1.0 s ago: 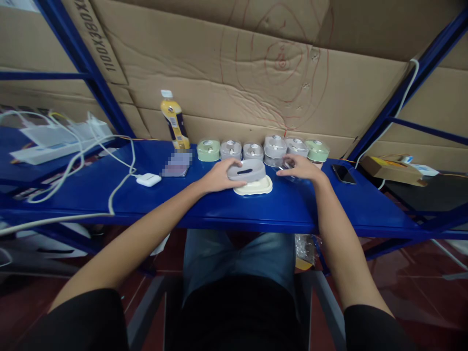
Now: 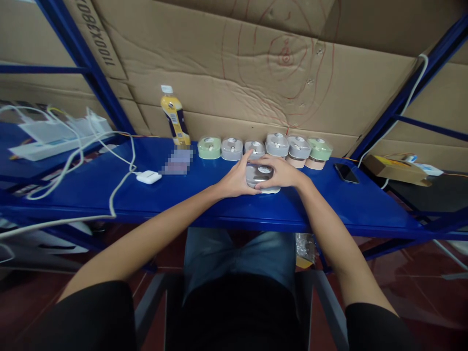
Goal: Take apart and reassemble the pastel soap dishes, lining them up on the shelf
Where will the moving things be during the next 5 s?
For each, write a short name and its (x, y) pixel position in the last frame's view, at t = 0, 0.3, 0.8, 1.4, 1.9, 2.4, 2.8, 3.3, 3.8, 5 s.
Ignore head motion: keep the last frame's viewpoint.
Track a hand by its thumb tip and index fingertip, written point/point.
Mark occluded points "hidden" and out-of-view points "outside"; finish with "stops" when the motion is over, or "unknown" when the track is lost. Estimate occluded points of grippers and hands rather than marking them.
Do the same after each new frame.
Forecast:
grey soap dish insert: (257, 179) (258, 181) (250, 138) (256, 145) stops
clear soap dish lid: (261, 172) (260, 175) (250, 132) (256, 137) stops
green soap dish insert: (209, 150) (209, 150) (209, 150) (209, 150) (215, 144) (245, 149) (253, 178) (256, 179) (242, 163) (257, 179)
clear soap dish lid: (209, 143) (209, 143) (209, 143) (209, 143) (215, 140) (243, 140) (255, 171) (283, 151) (279, 161) (259, 170)
left hand: (261, 194)/(256, 149) (259, 195)/(260, 162) (257, 143)/(238, 130) (239, 135)/(231, 128) (225, 149)/(203, 139) (239, 163)/(228, 128) (248, 195)/(256, 160) (253, 189)/(257, 177) (238, 169)/(236, 169) (259, 193)/(252, 154)
right hand: (256, 189)/(246, 163) (256, 191)/(249, 167) (290, 138)/(278, 144) (291, 138)/(278, 147) (290, 138)/(277, 146) (265, 159)/(270, 139) (248, 195)/(246, 164) (269, 154)/(274, 145) (272, 170)/(277, 157) (255, 187)/(250, 162)

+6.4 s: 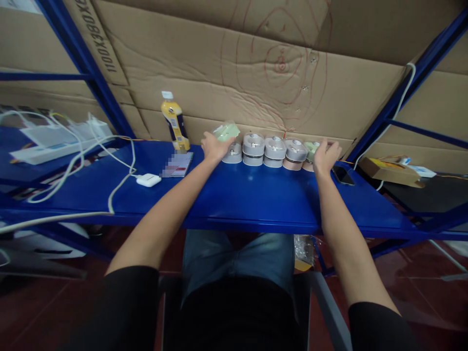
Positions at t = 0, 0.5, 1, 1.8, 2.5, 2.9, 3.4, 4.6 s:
grey soap dish insert: (253, 148) (253, 148) (237, 147) (226, 146) stops
clear soap dish lid: (253, 140) (253, 140) (237, 139) (227, 138) stops
green soap dish insert: (227, 135) (234, 146) (215, 144) (204, 142) stops
clear soap dish lid: (225, 130) (233, 138) (215, 137) (203, 135) stops
green soap dish insert: (312, 153) (315, 155) (301, 153) (292, 149) (251, 174) (253, 182) (257, 181) (244, 164)
clear soap dish lid: (312, 146) (316, 148) (301, 146) (292, 143) (251, 166) (254, 176) (286, 163) hidden
cream soap dish base: hidden hidden hidden hidden (252, 182) (260, 195) (257, 190) (257, 190)
pink soap dish insert: (309, 166) (312, 166) (298, 165) (286, 164) stops
grey soap dish insert: (295, 153) (295, 153) (281, 152) (271, 151) stops
clear soap dish lid: (295, 145) (295, 145) (281, 144) (271, 144) stops
pink soap dish insert: (292, 165) (292, 165) (278, 164) (269, 163) stops
grey soap dish: (233, 154) (235, 158) (216, 157) (205, 155) stops
grey soap dish: (253, 160) (253, 160) (237, 159) (227, 158) stops
grey soap dish: (275, 147) (275, 147) (259, 146) (249, 145) stops
grey soap dish: (273, 162) (273, 162) (258, 161) (248, 160) stops
left hand: (233, 141)/(213, 134) (230, 136)/(224, 137) (212, 138)/(205, 135) (202, 137)/(188, 132) (247, 181)/(248, 158) (255, 197)/(254, 166) (254, 192)/(256, 184) (242, 177)/(238, 171)
right hand: (325, 136)/(323, 140) (331, 141)/(317, 145) (303, 145)/(301, 147) (284, 154)/(302, 141) (264, 184)/(255, 157) (250, 195)/(247, 169) (277, 168)/(274, 160) unknown

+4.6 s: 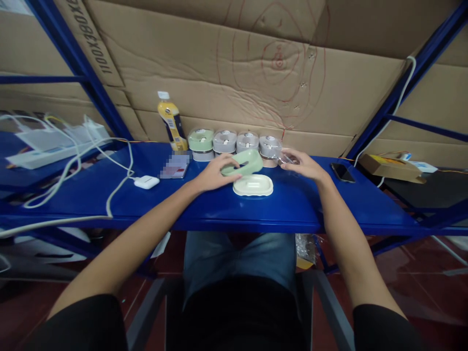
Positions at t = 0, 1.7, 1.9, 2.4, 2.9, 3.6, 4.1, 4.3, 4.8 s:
green soap dish insert: (243, 164) (268, 185) (301, 179) (305, 159) stops
clear soap dish lid: hidden (268, 178) (300, 173) (306, 153) stops
pink soap dish insert: (288, 160) (288, 160) (288, 160) (288, 160) (288, 160) (294, 181) (252, 183) (255, 183) (242, 168)
clear soap dish lid: (288, 153) (288, 153) (288, 153) (288, 153) (288, 153) (291, 173) (252, 177) (269, 163) (282, 165)
left hand: (241, 177)/(237, 170) (251, 192)/(249, 166) (250, 190)/(248, 168) (250, 190)/(249, 171) (250, 190)/(250, 171) (251, 192)/(249, 170) (252, 199)/(253, 165) (251, 196)/(255, 172) (240, 176)/(239, 175)

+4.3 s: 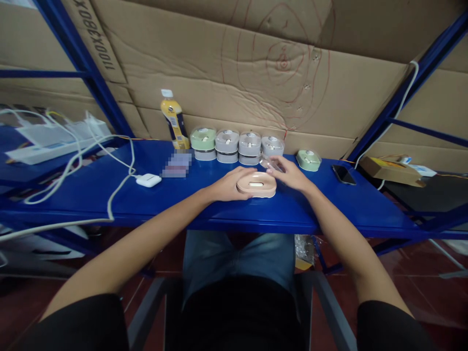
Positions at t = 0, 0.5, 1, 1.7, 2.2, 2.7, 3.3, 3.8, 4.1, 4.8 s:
pink soap dish insert: (257, 183) (244, 169) (234, 169) (259, 181) (260, 183) (260, 183) (289, 179) (288, 161) stops
clear soap dish lid: (272, 164) (284, 167) (279, 175) (267, 176) (262, 178) (261, 177) (290, 175) (289, 155) hidden hidden
cream soap dish base: (260, 196) (260, 196) (260, 196) (260, 196) (268, 195) (270, 194) hidden hidden hidden hidden
left hand: (253, 197)/(258, 173) (242, 176)/(241, 175) (236, 179)/(227, 174) (260, 199)/(253, 165) (262, 199)/(256, 160) (260, 198)/(255, 161) (252, 187)/(253, 167) (252, 187)/(253, 168) (253, 187)/(254, 169) (253, 179)/(247, 157)
right hand: (264, 172)/(265, 160) (273, 168)/(275, 164) (274, 186)/(272, 169) (259, 191)/(254, 166) (254, 194)/(249, 169) (253, 192)/(249, 169) (282, 185)/(297, 169) (286, 165)/(296, 158) (283, 149)/(290, 148) (280, 150)/(283, 139)

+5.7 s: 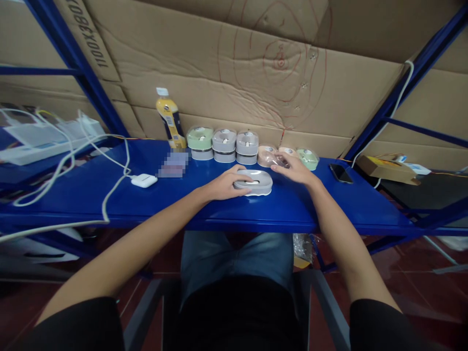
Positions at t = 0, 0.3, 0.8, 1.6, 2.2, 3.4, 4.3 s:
grey soap dish insert: (254, 181) (245, 167) (235, 169) (257, 180) (254, 183) (311, 152) (311, 152)
clear soap dish lid: (277, 160) (278, 162) (275, 174) (259, 174) (255, 177) (311, 146) (311, 146)
pink soap dish insert: (266, 158) (266, 158) (266, 158) (266, 158) (266, 158) (266, 158) (255, 182)
clear soap dish lid: (267, 151) (267, 151) (267, 151) (267, 151) (267, 151) (267, 151) (254, 174)
left hand: (251, 192)/(254, 184) (241, 174)/(241, 173) (234, 180)/(226, 176) (257, 197)/(251, 156) (253, 199)/(250, 165) (251, 186)/(248, 165) (253, 197)/(250, 161)
right hand: (269, 168)/(270, 157) (271, 172)/(272, 158) (273, 189)/(267, 169) (252, 191)/(244, 165) (254, 199)/(246, 169) (280, 147)/(290, 136) (251, 191)/(247, 162)

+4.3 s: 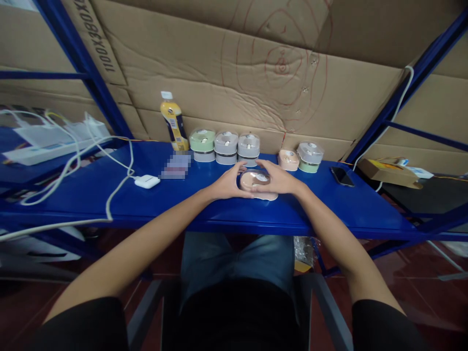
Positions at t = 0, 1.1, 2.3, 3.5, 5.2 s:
grey soap dish insert: (226, 146) (226, 146) (226, 146) (226, 146) (259, 140)
clear soap dish lid: (226, 138) (226, 138) (226, 138) (226, 138) (257, 134)
pink soap dish insert: (257, 184) (238, 169) (257, 181) (257, 185) (267, 161)
clear soap dish lid: (255, 176) (277, 171) (260, 176) (259, 180) hidden
cream soap dish base: hidden (252, 187) (252, 187) (265, 198) hidden
grey soap dish: (249, 145) (249, 145) (249, 145) (249, 145) (258, 138)
left hand: (254, 199)/(251, 163) (237, 174)/(232, 176) (257, 197)/(249, 161) (255, 201)/(254, 164) (248, 176)/(239, 155)
right hand: (252, 193)/(249, 164) (273, 182)/(273, 167) (252, 192)/(245, 168) (252, 197)/(246, 170) (256, 144)/(268, 136)

